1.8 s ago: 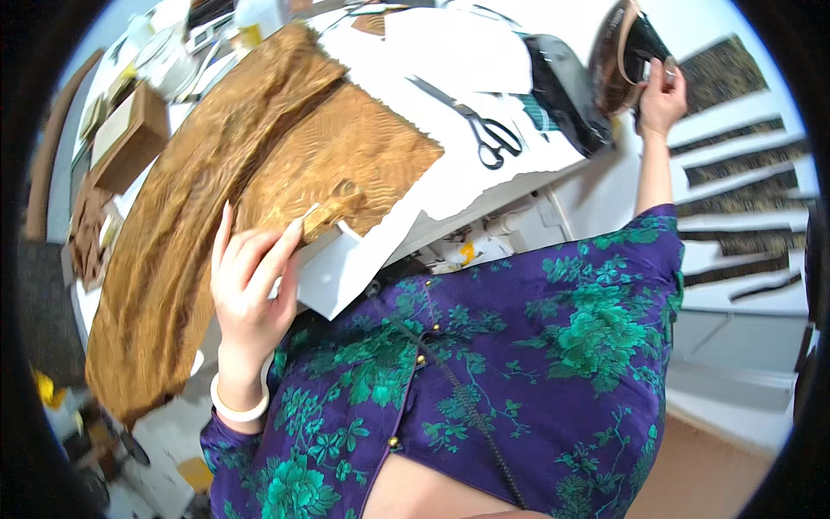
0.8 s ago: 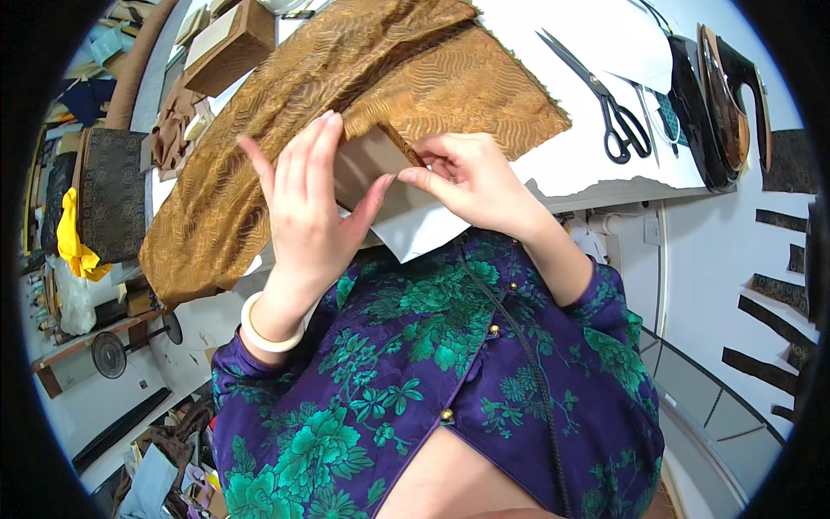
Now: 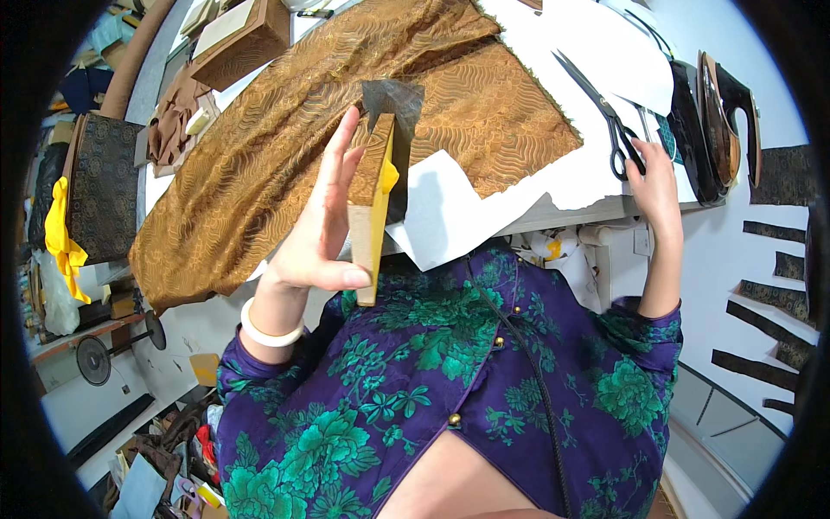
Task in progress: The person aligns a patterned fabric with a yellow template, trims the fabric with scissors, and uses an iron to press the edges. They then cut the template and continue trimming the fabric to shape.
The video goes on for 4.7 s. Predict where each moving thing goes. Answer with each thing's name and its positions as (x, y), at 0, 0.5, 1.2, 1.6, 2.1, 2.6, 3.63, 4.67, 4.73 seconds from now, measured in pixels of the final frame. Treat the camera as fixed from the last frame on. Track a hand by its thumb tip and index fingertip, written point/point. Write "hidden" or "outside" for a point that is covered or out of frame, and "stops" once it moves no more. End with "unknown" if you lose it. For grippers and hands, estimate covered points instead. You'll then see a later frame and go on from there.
large black tailor's scissors: (610, 114) (606, 107) (508, 213) (497, 207) (500, 206) (503, 208) (501, 207) (510, 139) (498, 154)
yellow-faced board edged with brown fabric: (376, 201) (344, 227) (318, 230) (318, 224) (320, 219) (318, 218) (318, 220) (269, 112) (260, 94)
left hand: (371, 282)/(349, 120) (297, 309)/(347, 132) (263, 284)/(344, 140) (259, 267)/(350, 150) (264, 247)/(347, 151) (262, 271)/(340, 153) (256, 256)/(345, 155) (172, 140)/(260, 75) (178, 128)/(263, 56)
right hand: (629, 156)/(636, 138) (629, 151)/(633, 138) (561, 285)/(545, 241) (551, 273)/(530, 237) (552, 274)/(534, 236) (552, 276)/(537, 238) (555, 274)/(534, 236) (533, 224)/(512, 195) (514, 232)/(499, 197)

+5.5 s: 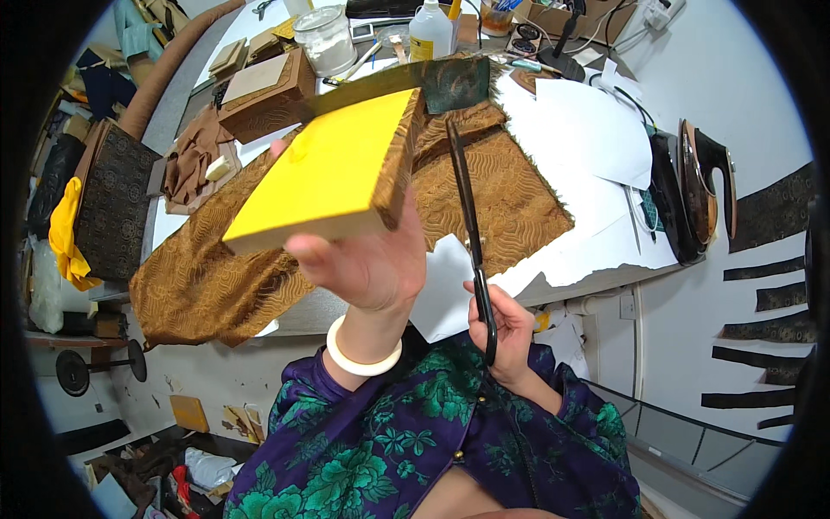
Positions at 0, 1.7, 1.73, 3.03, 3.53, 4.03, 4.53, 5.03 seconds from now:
large black tailor's scissors: (475, 253) (501, 217) (501, 216) (507, 222) (498, 272) (483, 265) stops
yellow-faced board edged with brown fabric: (337, 169) (369, 195) (368, 194) (372, 207) (333, 165) (374, 195) (371, 204) (367, 214)
left hand: (261, 254)/(288, 126) (256, 309)/(305, 134) (256, 308)/(305, 133) (250, 321)/(295, 130) (244, 197)/(302, 130) (246, 222)/(306, 141) (265, 229)/(296, 137) (348, 250)/(266, 191)
right hand: (460, 326)/(469, 281) (469, 295)/(482, 247) (469, 295)/(483, 248) (476, 299)/(490, 261) (508, 342)/(506, 301) (500, 335)/(493, 296) stops

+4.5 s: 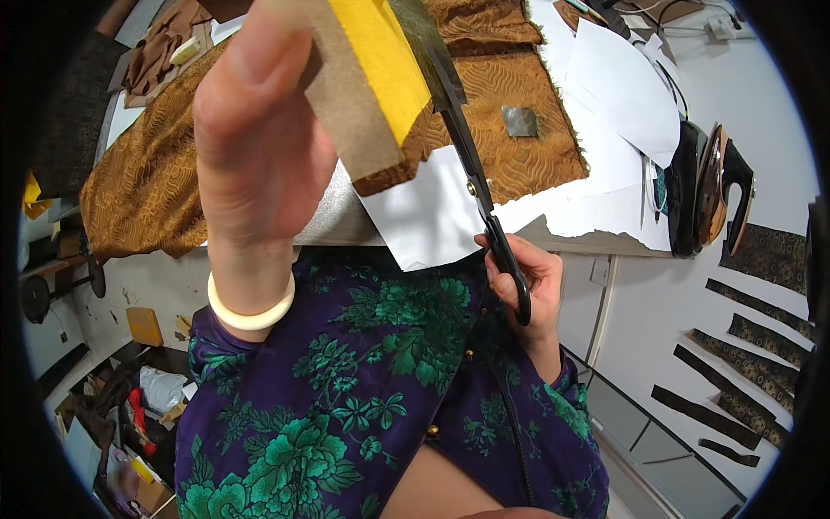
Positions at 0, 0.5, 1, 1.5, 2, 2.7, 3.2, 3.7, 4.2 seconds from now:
yellow-faced board edged with brown fabric: (370, 75) (361, 88) (362, 95) (369, 92) (415, 111) (422, 116) (409, 110) (420, 120) (362, 90)
left hand: (183, 102)/outside (319, 142)/(195, 37) (214, 201)/(170, 74) (202, 89)/outside (287, 88)/outside (377, 123)/outside (406, 172)/(413, 16) (415, 240)/(422, 72) (236, 127)/(335, 35)
right hand: (486, 282)/(485, 233) (485, 284)/(486, 234) (482, 284)/(486, 237) (480, 283)/(485, 237) (487, 279)/(486, 229) (482, 274)/(489, 225) (483, 272)/(487, 225) (475, 263)/(484, 216) (490, 276)/(487, 228)

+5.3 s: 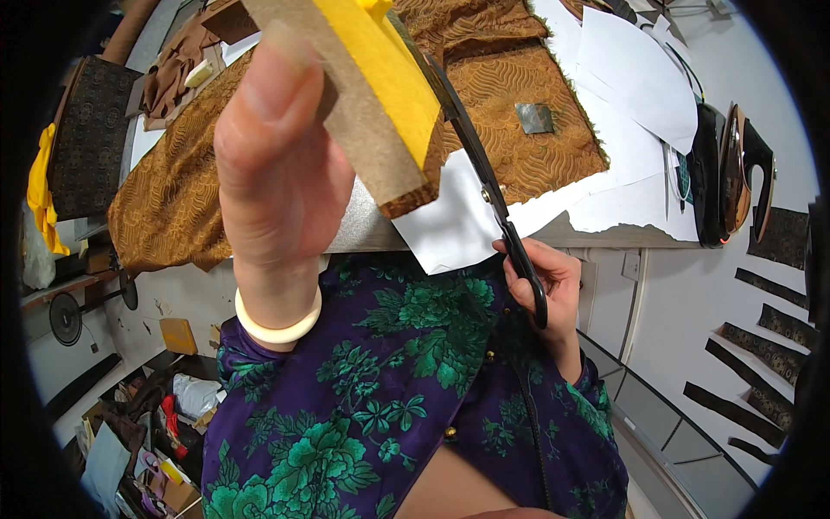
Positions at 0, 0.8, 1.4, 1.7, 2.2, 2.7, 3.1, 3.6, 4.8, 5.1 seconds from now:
large black tailor's scissors: (494, 195) (493, 194) (492, 193) (494, 195) (492, 183) (488, 181) (491, 181) (485, 171) (576, 124) (541, 96)
yellow-faced board edged with brown fabric: (376, 91) (362, 92) (360, 89) (361, 92) (398, 106) (378, 97) (379, 96) (396, 90) (458, 172) (463, 188)
left hand: (228, 134)/(271, 22) (270, 145)/(185, 55) (304, 170)/(207, 120) (328, 150)/(194, 100) (298, 147)/(249, 15) (258, 139)/(278, 8) (261, 124)/(339, 10) (253, 126)/(388, 27) (415, 329)/(232, 76) (445, 284)/(485, 60)
right hand: (503, 288)/(499, 240) (500, 288)/(500, 240) (498, 286)/(502, 238) (501, 286)/(500, 240) (497, 277)/(499, 229) (493, 275)/(497, 229) (497, 276)/(496, 228) (489, 265)/(494, 222) (503, 173)/(533, 153) (476, 189)/(524, 155)

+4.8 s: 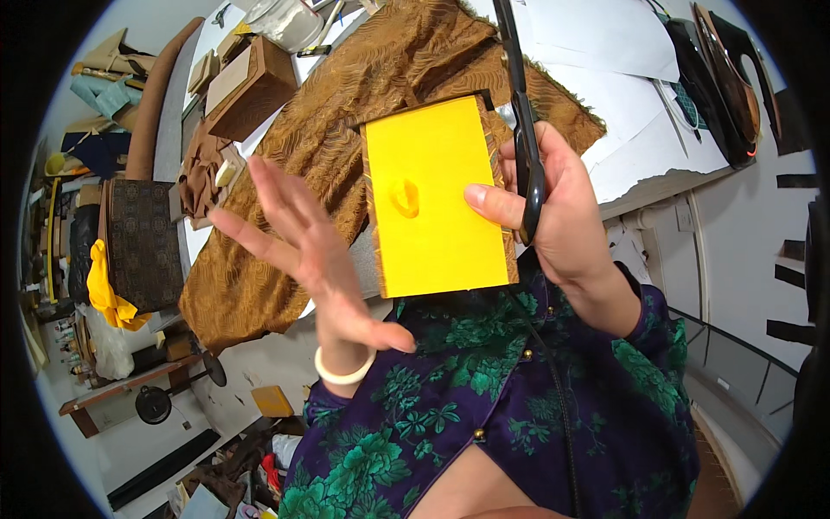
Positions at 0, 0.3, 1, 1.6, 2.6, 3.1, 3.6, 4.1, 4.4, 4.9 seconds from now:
large black tailor's scissors: (521, 110) (478, 102) (490, 206) (500, 173) (472, 71) (515, 216) (488, 220) stops
yellow-faced board edged with brown fabric: (436, 197) (444, 209) (294, 159) (315, 163) (385, 206) (299, 175) (299, 183) stops
left hand: (432, 337)/(236, 195) (468, 294)/(406, 102) (207, 183)/(260, 115) (210, 194)/(263, 113) (313, 230)/(365, 133) (193, 210)/(239, 131) (187, 195)/(225, 118) (180, 184)/(222, 108) (180, 191)/(219, 116) (173, 202)/(216, 124)
right hand: (469, 185)/(501, 153) (457, 205)/(489, 160) (514, 285)/(517, 241) (512, 249)/(510, 211) (448, 128)/(467, 103) (539, 297)/(533, 252) (523, 295)/(509, 262) (519, 293)/(506, 259) stops

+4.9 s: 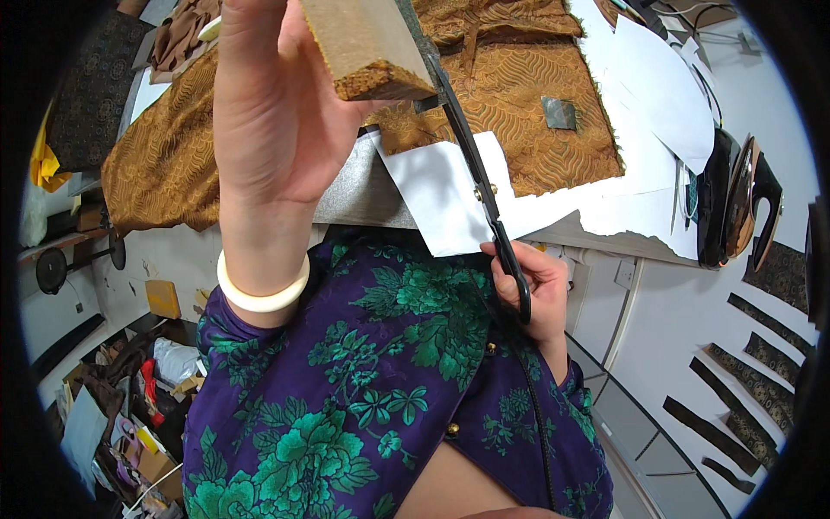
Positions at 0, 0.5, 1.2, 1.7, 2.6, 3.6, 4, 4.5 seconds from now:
large black tailor's scissors: (486, 195) (487, 194) (491, 186) (491, 183) (497, 179) (504, 172) (499, 171) (504, 175)
yellow-faced board edged with brown fabric: (367, 45) (367, 45) (404, 57) (412, 63) (450, 90) (487, 106) (472, 87) (492, 117)
left hand: outside outside outside (194, 56)/outside (342, 142)/(268, 11) (444, 75)/outside (400, 75)/(453, 0) (491, 101)/(469, 23)
right hand: (486, 283)/(486, 244) (486, 283)/(487, 245) (487, 279)/(488, 238) (486, 274)/(488, 234) (489, 272)/(490, 231) (493, 266)/(495, 226) (490, 259)/(491, 222) (493, 255)/(494, 220)

